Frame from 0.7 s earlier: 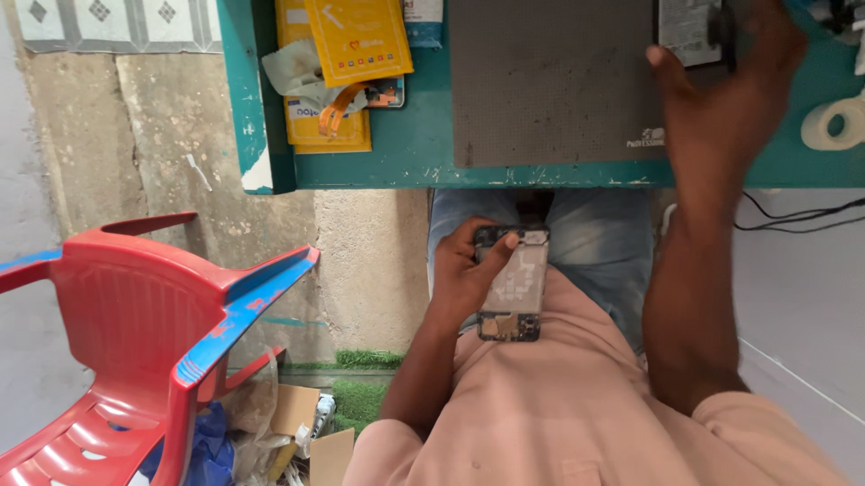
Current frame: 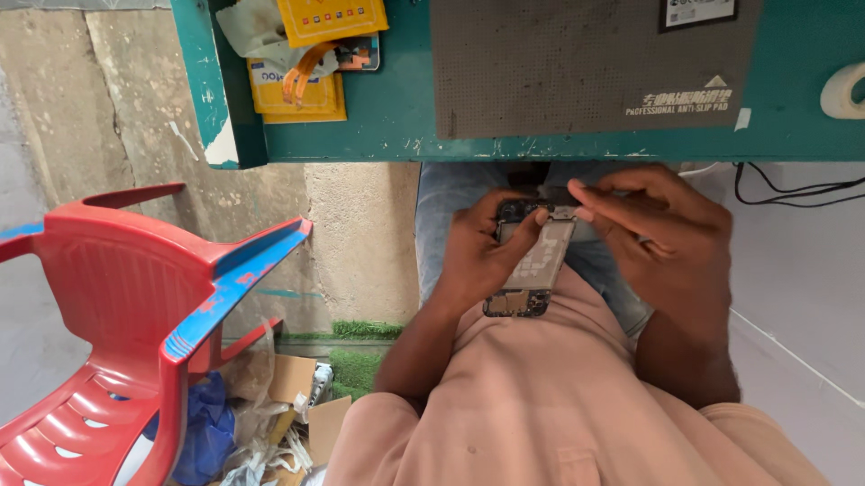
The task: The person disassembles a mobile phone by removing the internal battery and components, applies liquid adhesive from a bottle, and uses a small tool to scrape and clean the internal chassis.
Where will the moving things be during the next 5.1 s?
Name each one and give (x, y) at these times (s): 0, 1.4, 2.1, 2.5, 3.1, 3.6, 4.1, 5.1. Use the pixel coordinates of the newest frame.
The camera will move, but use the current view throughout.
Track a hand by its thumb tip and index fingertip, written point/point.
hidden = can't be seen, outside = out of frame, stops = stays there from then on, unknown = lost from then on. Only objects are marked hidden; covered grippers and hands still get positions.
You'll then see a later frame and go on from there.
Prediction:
opened phone chassis: (530, 259) (530, 222) (519, 221) (548, 179) (545, 111) (545, 101) (545, 113) (547, 102)
small black brush with green handle: (615, 227) (629, 208) (597, 225) (629, 186) (624, 113) (608, 71) (615, 106) (612, 102)
left hand: (543, 214)/(535, 207) (543, 231)/(531, 215) (533, 184)/(520, 165) (566, 129)/(555, 114) (567, 33)/(565, 18) (561, 27)/(556, 11) (561, 23)/(555, 3) (560, 28)/(559, 11)
right hand: (590, 204)/(581, 178) (597, 186)/(595, 164) (574, 189)/(562, 156) (605, 131)/(594, 94) (607, 36)/(586, 1) (594, 11)/outside (598, 16)/outside (594, 27)/outside

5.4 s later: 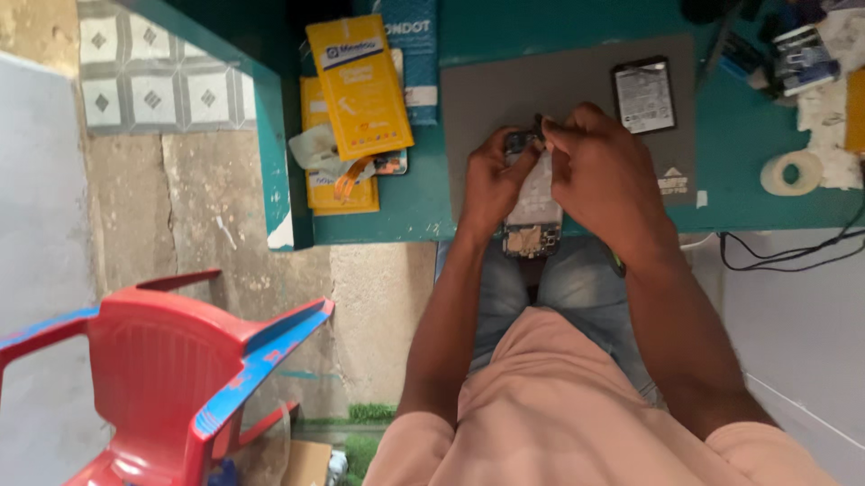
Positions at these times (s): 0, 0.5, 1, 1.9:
small black brush with green handle: (580, 193) (577, 182) (579, 172) (603, 138)
right hand: (560, 142)/(542, 118) (560, 142)/(541, 123) (561, 140)/(542, 119) (585, 111)/(577, 79)

